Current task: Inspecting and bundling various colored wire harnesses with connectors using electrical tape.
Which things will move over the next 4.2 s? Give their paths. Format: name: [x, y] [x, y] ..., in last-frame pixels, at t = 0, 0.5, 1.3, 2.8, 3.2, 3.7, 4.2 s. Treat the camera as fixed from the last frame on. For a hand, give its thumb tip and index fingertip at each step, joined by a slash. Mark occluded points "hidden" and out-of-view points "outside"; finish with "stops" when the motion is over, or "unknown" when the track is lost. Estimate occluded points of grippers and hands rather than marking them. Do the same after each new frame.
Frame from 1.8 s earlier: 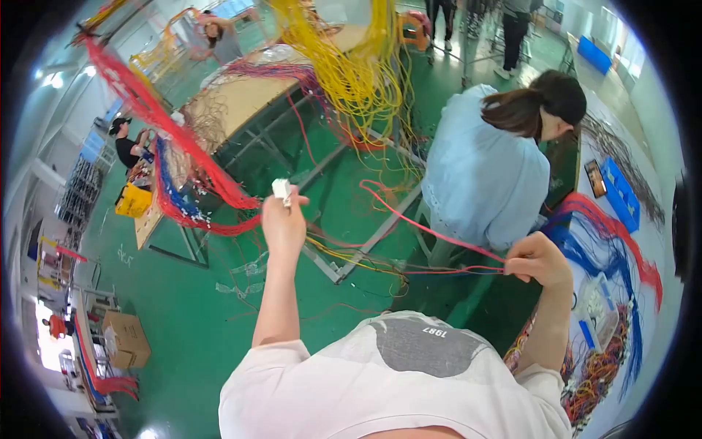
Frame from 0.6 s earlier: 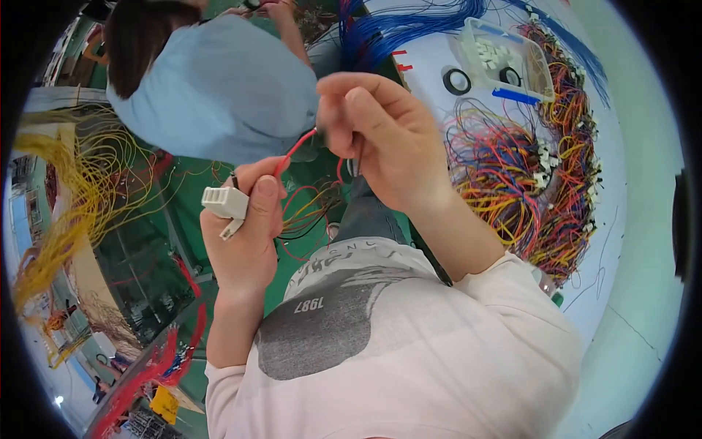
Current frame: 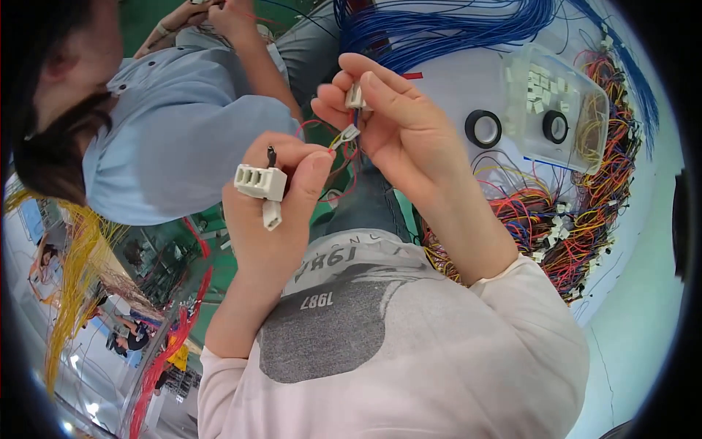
loose multicolored wire harness with white connectors: [327, 154] [337, 113] [319, 128] [310, 133] [310, 125] [284, 143] [302, 87]
left hand: [322, 158]/[322, 163] [340, 125]/[330, 125] [333, 127]/[323, 127] [331, 125]/[319, 125] [335, 124]/[328, 129] [259, 106]/[280, 102] [297, 88]/[318, 107]
right hand: [378, 75]/[344, 63] [377, 62]/[363, 56] [349, 85]/[336, 78] [346, 106]/[334, 86] [356, 104]/[345, 86] [350, 100]/[331, 78] [348, 37]/[329, 23]

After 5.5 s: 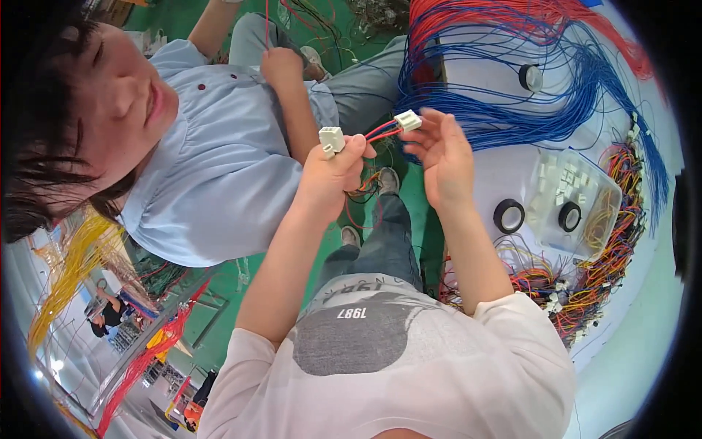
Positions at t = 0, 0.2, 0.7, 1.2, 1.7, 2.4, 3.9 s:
loose multicolored wire harness with white connectors: [365, 143] [365, 145] [369, 146] [394, 176] [364, 245] [367, 399] [445, 414]
left hand: [362, 138]/[367, 156] [362, 140]/[368, 156] [364, 140]/[372, 159] [393, 166]/[408, 185] [341, 186]/[346, 190] [376, 388]/[370, 383] [446, 415]/[440, 414]
right hand: [451, 119]/[425, 113] [429, 141]/[435, 147] [440, 126]/[433, 103] [436, 153]/[412, 126] [432, 229]/[412, 207] [375, 415]/[386, 408] [476, 400]/[480, 397]

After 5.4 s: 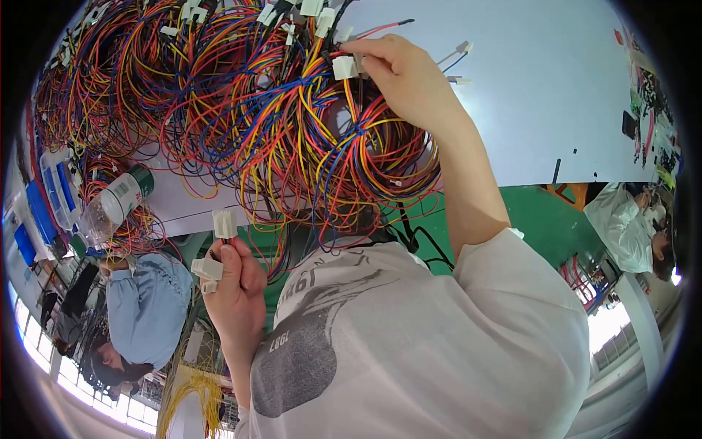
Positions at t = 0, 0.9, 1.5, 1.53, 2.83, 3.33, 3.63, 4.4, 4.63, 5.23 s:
loose multicolored wire harness with white connectors: [228, 247] [249, 240] [308, 157] [303, 156] [188, 391] [194, 419] [200, 427] [298, 438] outside [445, 423]
coiled, tied bundle of wire harnesses: [378, 143] [383, 163] [391, 176] [391, 173] outside hidden hidden hidden hidden hidden
left hand: [224, 247]/[241, 252] [242, 240]/[258, 247] [310, 150]/[326, 156] [307, 149]/[324, 155] [192, 388]/[193, 379] [195, 418]/[198, 411] [199, 429]/[200, 421] outside/[293, 435] outside/[363, 435] [449, 425]/[446, 416]
right hand: [369, 60]/[356, 48] [361, 107]/[350, 85] [345, 107]/[327, 85] [345, 98]/[327, 80] [186, 400]/[182, 397] [189, 424]/[186, 424] [180, 432]/[185, 425] outside outside [448, 430]/[448, 424]

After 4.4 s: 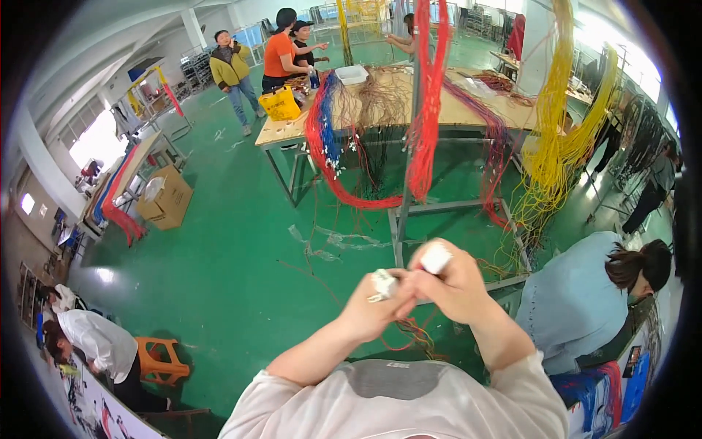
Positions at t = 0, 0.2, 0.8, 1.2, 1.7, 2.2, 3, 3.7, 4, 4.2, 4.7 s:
loose multicolored wire harness with white connectors: [408, 307] [267, 288] [178, 230] [177, 168] [155, 159] [148, 145] [149, 130] [180, 109] [191, 104] [195, 102] [205, 91]
left hand: [413, 281]/[420, 290] [265, 274]/[282, 289] [172, 221]/[184, 232] [149, 167]/[157, 165] [137, 143]/[140, 138] [137, 137]/[142, 136] [147, 126]/[149, 126] [183, 106]/[185, 107] [194, 101]/[194, 104] [198, 98]/[198, 101] [207, 86]/[207, 88]
right hand: [412, 277]/[418, 271] [258, 236]/[262, 235] [169, 212]/[174, 223] [180, 120]/[179, 131] [151, 161]/[153, 162] [150, 132]/[150, 136] [151, 116]/[150, 121] [181, 101]/[182, 101] [199, 94]/[197, 96] [204, 91]/[203, 93] [192, 73]/[193, 75]

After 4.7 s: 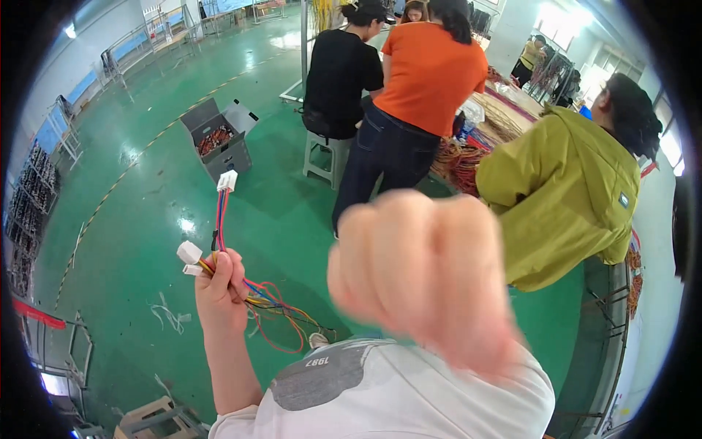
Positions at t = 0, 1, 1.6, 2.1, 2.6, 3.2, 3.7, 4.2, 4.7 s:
loose multicolored wire harness with white connectors: [250, 291] [150, 206] [137, 197] [165, 155] [237, 108] [297, 82] [326, 79] [332, 79] [334, 78]
left hand: [223, 255]/[234, 262] [129, 188]/[135, 191] [129, 178]/[133, 181] [158, 136]/[162, 139] [238, 95]/[238, 100] [300, 79]/[297, 83] [324, 81]/[321, 84] [329, 81]/[327, 83] [331, 81]/[328, 83]
right hand: [472, 335]/[431, 331] [198, 51]/[197, 58] [99, 85]/[102, 94] [184, 94]/[184, 106] [274, 102]/[270, 113] [313, 93]/[311, 100] [332, 79]/[329, 81] [339, 77]/[334, 80] [340, 77]/[335, 79]

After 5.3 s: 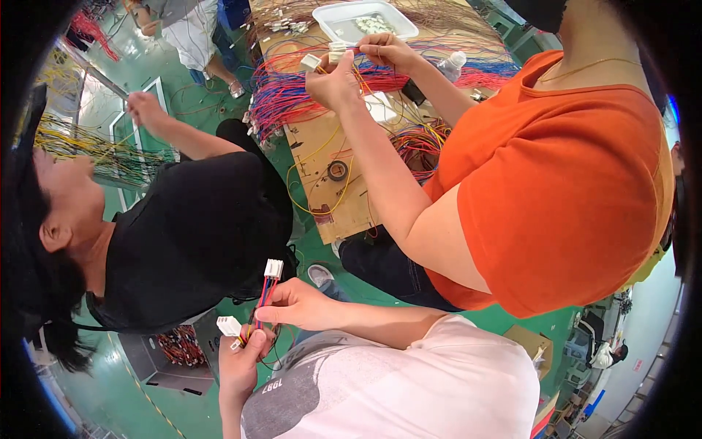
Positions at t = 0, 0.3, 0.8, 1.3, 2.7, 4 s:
loose multicolored wire harness with white connectors: [254, 324] [256, 324] [256, 323] [255, 321] [260, 336] outside
left hand: [261, 329]/[269, 339] [263, 330]/[271, 339] [265, 330]/[270, 339] [260, 327]/[266, 337] [264, 339]/[273, 345] outside
right hand: [260, 316]/[261, 324] [261, 315]/[264, 324] [262, 312]/[264, 322] [259, 313]/[260, 321] [261, 313]/[255, 313] outside

